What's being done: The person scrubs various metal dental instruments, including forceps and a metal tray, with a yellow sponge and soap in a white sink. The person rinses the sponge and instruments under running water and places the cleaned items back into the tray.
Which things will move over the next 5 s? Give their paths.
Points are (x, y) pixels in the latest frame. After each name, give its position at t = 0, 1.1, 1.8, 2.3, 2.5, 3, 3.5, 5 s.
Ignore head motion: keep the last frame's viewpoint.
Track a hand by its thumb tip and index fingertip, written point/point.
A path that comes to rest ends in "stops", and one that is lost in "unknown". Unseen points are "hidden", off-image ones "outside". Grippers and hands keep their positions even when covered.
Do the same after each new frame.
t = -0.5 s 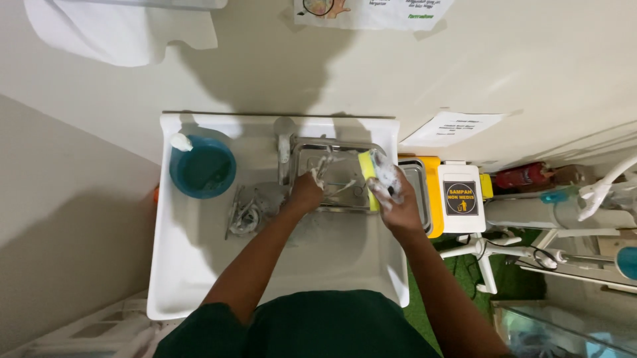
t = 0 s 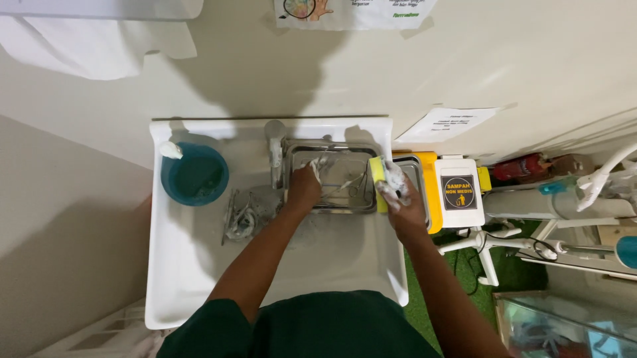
soapy yellow sponge: (384, 181) (320, 165) (335, 188) (320, 203) (324, 212) (322, 178) (336, 157) (326, 211)
metal dental forceps: (317, 169) (294, 197) (298, 183) (284, 194) (283, 195) (301, 200) (294, 195) (298, 193)
left hand: (314, 183)/(311, 174) (291, 218)/(303, 210) (279, 206)/(278, 197) (287, 196)/(289, 184) (279, 186)/(282, 184) (298, 228)/(304, 208) (285, 230)/(299, 214) (292, 190)/(297, 178)
right hand: (380, 185)/(386, 166) (335, 207)/(322, 190) (349, 214)/(352, 172) (331, 217)/(325, 194) (340, 209)/(327, 202) (330, 220)/(319, 200) (342, 207)/(328, 186) (329, 230)/(324, 195)

